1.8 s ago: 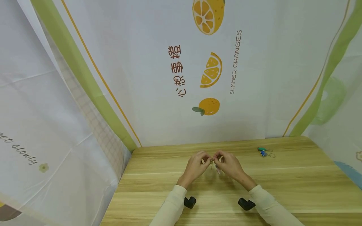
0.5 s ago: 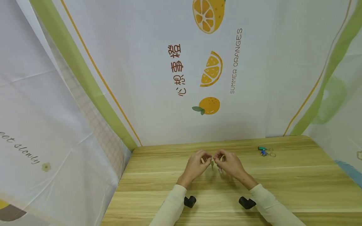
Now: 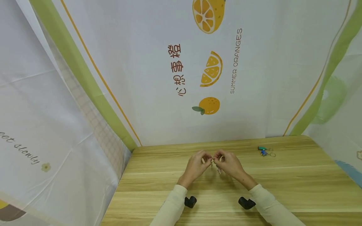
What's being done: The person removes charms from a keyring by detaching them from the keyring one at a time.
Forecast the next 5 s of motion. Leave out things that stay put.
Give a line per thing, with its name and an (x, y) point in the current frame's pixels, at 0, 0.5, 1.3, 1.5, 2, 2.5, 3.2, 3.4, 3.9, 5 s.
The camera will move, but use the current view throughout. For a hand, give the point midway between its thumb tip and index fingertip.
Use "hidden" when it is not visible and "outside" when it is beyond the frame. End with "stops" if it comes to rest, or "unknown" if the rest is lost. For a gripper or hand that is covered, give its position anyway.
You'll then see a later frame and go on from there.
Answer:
metal key on keyring: (212, 163) (206, 159) (205, 159) (205, 160) (204, 159) (203, 159) (199, 158) (198, 158) (197, 157) (189, 156)
pink and pale blue figurine charm: (219, 169) (222, 171) (222, 169) (221, 167) (223, 163) (226, 161) (234, 156) (237, 156) (242, 155) (253, 154)
left hand: (209, 160) (204, 154) (202, 154) (202, 154) (201, 153) (200, 152) (197, 152) (196, 152) (193, 152) (185, 152)
right hand: (211, 159) (215, 160) (217, 159) (217, 159) (219, 156) (222, 153) (231, 149) (234, 148) (240, 148) (253, 148)

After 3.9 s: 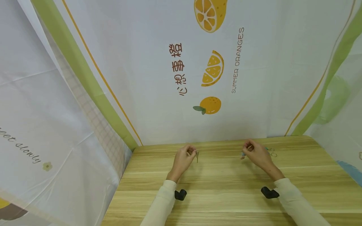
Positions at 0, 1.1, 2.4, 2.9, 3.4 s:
metal key on keyring: (197, 156) (190, 156) (184, 161) stops
pink and pale blue figurine charm: (243, 155) (254, 154) (264, 159) (267, 159) (267, 160)
left hand: (194, 151) (186, 151) (179, 157) (179, 159) (178, 160)
right hand: (241, 148) (255, 148) (267, 152) (271, 155) (274, 157)

